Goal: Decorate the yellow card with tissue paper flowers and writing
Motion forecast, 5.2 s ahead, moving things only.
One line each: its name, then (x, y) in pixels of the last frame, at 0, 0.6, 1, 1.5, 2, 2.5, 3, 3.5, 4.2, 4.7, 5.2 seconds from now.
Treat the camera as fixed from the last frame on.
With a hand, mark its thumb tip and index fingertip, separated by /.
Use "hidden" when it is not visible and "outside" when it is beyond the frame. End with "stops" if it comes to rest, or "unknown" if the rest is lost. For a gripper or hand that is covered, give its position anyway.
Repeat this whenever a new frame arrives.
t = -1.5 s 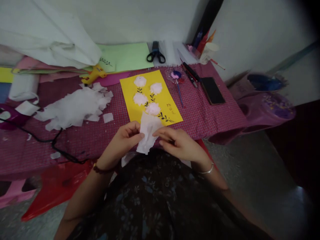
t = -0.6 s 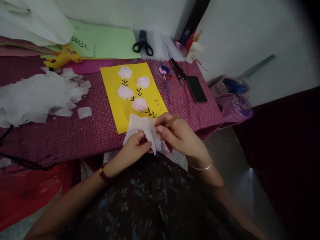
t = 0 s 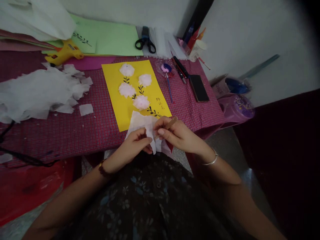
white tissue paper sheet: (146, 130) (149, 129) (150, 127) (150, 129) (146, 127) (144, 129) (146, 139) (145, 138) (143, 141) (142, 141) (144, 139)
wooden craft stick: (167, 126) (174, 120) (170, 124) (168, 121) (168, 119) (169, 119) (166, 120) (165, 119) stops
left hand: (154, 139)/(151, 140) (153, 140)/(149, 141) (154, 139)/(150, 139) (153, 146)/(154, 136) (139, 142)/(141, 138) (146, 145)/(146, 126) (143, 136)/(143, 134) (142, 134)/(142, 133) (146, 136)/(146, 133) (147, 134)/(149, 130) (147, 133)/(148, 132)
right hand: (157, 132)/(156, 133) (167, 121)/(163, 117) (163, 128)/(161, 128) (161, 121)/(161, 123) (165, 117)/(159, 123) (170, 115)/(162, 118) (168, 116)/(161, 117) (167, 115)/(161, 117) (165, 117)/(159, 119) stops

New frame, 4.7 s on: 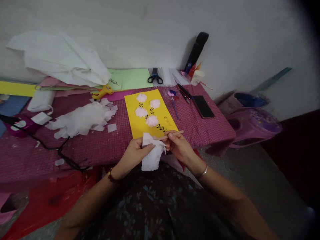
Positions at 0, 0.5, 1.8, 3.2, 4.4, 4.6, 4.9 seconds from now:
wooden craft stick: (170, 135) (170, 136) (170, 137) (168, 140) (169, 137) (167, 139) (166, 140)
left hand: (157, 145)/(158, 143) (157, 145)/(158, 145) (154, 143)/(161, 141) (157, 153)/(156, 150) (157, 146)/(153, 143) stops

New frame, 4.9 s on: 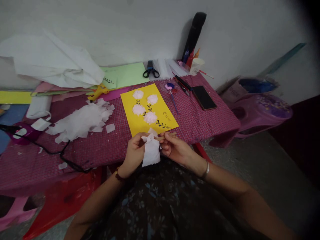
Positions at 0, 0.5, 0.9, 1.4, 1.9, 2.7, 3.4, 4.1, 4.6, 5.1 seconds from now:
wooden craft stick: (165, 137) (166, 136) (166, 137) (164, 138) (165, 137) (171, 135) (172, 135) (170, 151) (168, 165) (171, 163)
left hand: (155, 143)/(150, 139) (153, 143)/(150, 129) (155, 147)/(149, 145) (155, 148)/(152, 147) (155, 147)/(152, 143) (148, 138)/(148, 147) (147, 138)/(145, 149) (153, 143)/(151, 155) (148, 141)/(147, 152) (143, 134)/(143, 140)
right hand: (165, 134)/(162, 136) (167, 133)/(164, 135) (166, 135)/(163, 137) (166, 135)/(163, 138) (167, 135)/(164, 137) (169, 134)/(166, 134) (171, 134)/(168, 136) (161, 158)/(156, 151) (161, 155)/(158, 154) (160, 154)/(157, 152)

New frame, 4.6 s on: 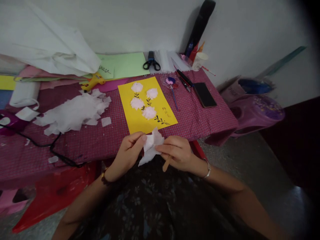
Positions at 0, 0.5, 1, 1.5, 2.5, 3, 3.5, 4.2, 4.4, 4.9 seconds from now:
white tissue paper sheet: (151, 146) (149, 140) (141, 130) (135, 103) (134, 110) (134, 110) (134, 110) (134, 108) (135, 108) (137, 109)
wooden craft stick: (167, 162) (170, 160) (162, 117) (155, 81) (151, 95) (152, 94) (151, 97) hidden hidden hidden
left hand: (146, 136)/(145, 148) (141, 129)/(142, 135) (133, 106)/(133, 112) (128, 87)/(129, 96) (138, 104)/(137, 105) (137, 103)/(138, 102) (139, 103)/(138, 104) (136, 99)/(133, 101) stops
right hand: (160, 152)/(156, 151) (159, 151)/(156, 149) (142, 118)/(142, 118) (138, 91)/(142, 93) (139, 106)/(141, 105) (139, 104)/(141, 103) (139, 104)/(145, 105) (141, 101)/(145, 102) stops

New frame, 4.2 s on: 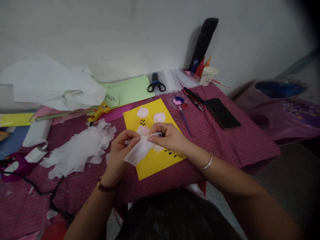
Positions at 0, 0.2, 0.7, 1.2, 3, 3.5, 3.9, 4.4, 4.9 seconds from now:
white tissue paper sheet: (140, 149) (141, 149) (143, 151) (144, 154) (140, 156) (142, 155) (142, 157) (148, 157) (148, 155)
left hand: (141, 138)/(138, 138) (140, 137)/(138, 138) (142, 139)/(139, 137) (143, 148)/(147, 142) unknown
right hand: (148, 139)/(152, 139) (147, 139)/(150, 137) (148, 142)/(150, 141) (149, 143)/(149, 144) (146, 146)/(150, 142) (147, 146)/(148, 141) (147, 147)/(146, 144) (147, 143)/(150, 143) (146, 148)/(146, 142)

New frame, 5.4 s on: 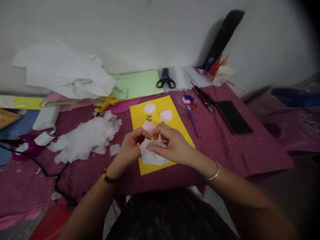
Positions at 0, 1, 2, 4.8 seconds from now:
white tissue paper sheet: (153, 153) (159, 155) (156, 153) (150, 155)
left hand: (156, 147)/(149, 141) (150, 143)/(149, 146) (148, 142)/(148, 142) (156, 146)/(151, 142)
right hand: (149, 148)/(152, 141) (153, 141)/(154, 141) (150, 147)/(153, 142) (152, 147)/(155, 141)

